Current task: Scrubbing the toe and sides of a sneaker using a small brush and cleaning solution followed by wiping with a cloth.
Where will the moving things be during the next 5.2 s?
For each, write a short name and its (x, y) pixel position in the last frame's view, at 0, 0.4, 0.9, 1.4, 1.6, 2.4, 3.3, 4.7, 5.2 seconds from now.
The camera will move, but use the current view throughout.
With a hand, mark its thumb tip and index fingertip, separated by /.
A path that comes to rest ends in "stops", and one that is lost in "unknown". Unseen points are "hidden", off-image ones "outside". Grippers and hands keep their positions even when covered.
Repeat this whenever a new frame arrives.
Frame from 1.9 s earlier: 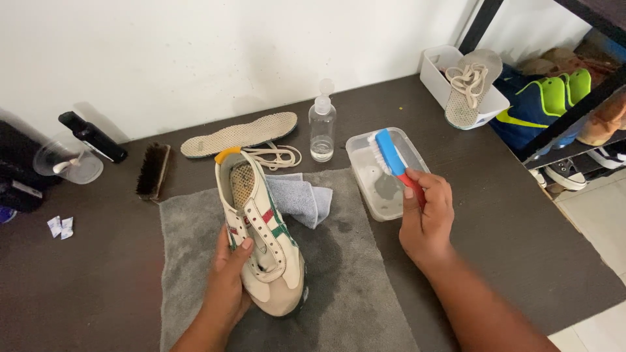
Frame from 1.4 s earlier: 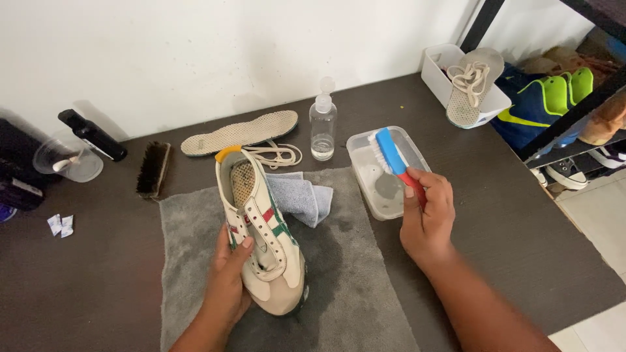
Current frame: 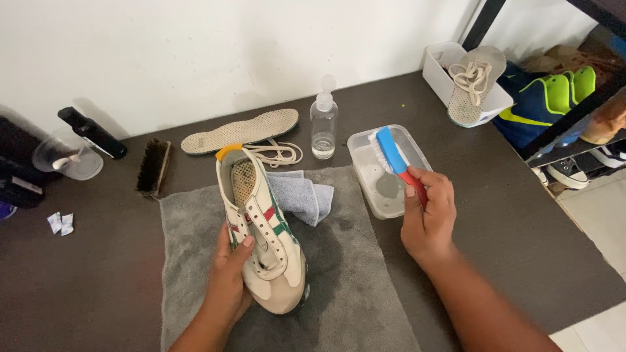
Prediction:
right hand: (411, 188)/(414, 175) (411, 189)/(416, 180) (411, 188)/(414, 178) (410, 189)/(414, 174) (411, 188)/(414, 176) (410, 189)/(412, 176) (411, 190)/(420, 166) (408, 189)/(407, 169) (404, 190)/(400, 174)

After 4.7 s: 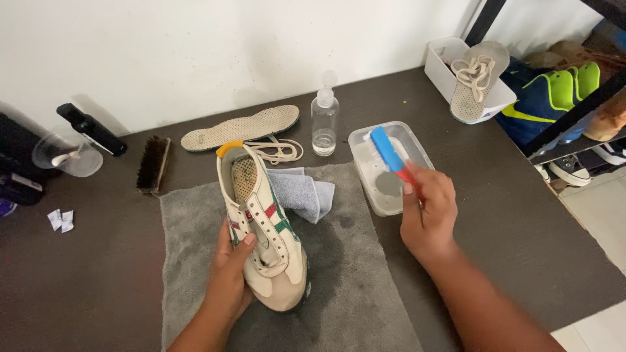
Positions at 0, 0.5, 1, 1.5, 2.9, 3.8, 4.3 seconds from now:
blue and red scrub brush: (398, 167) (393, 171) (391, 172) (394, 169) (394, 185) stops
right hand: (409, 186)/(409, 166) (406, 187)/(402, 170) (403, 184)/(397, 170) (406, 186)/(405, 165) (393, 192)/(404, 178) stops

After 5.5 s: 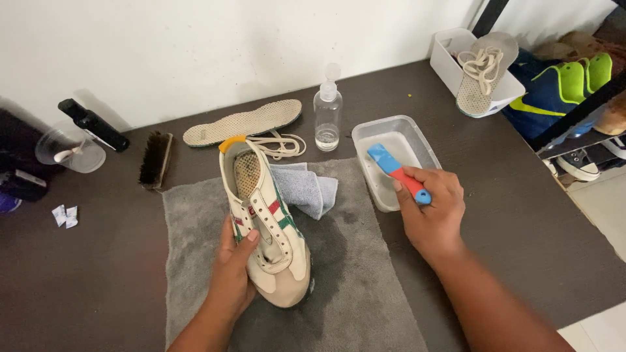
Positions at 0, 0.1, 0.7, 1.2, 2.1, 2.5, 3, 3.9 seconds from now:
blue and red scrub brush: (398, 173) (399, 171) (404, 165) (406, 162) (413, 158) (417, 158) stops
right hand: (398, 184)/(407, 170) (400, 184)/(408, 169) (417, 182)/(419, 168) (422, 182)/(428, 163) (429, 183)/(433, 157) (428, 182)/(429, 164) (429, 183)/(432, 168) (429, 184)/(430, 170)

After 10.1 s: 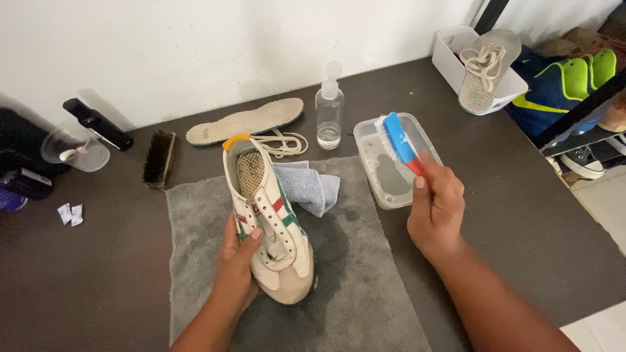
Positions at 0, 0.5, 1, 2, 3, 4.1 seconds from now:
right hand: (422, 180)/(423, 154) (418, 181)/(417, 157) (416, 180)/(420, 156) (414, 180)/(414, 157) stops

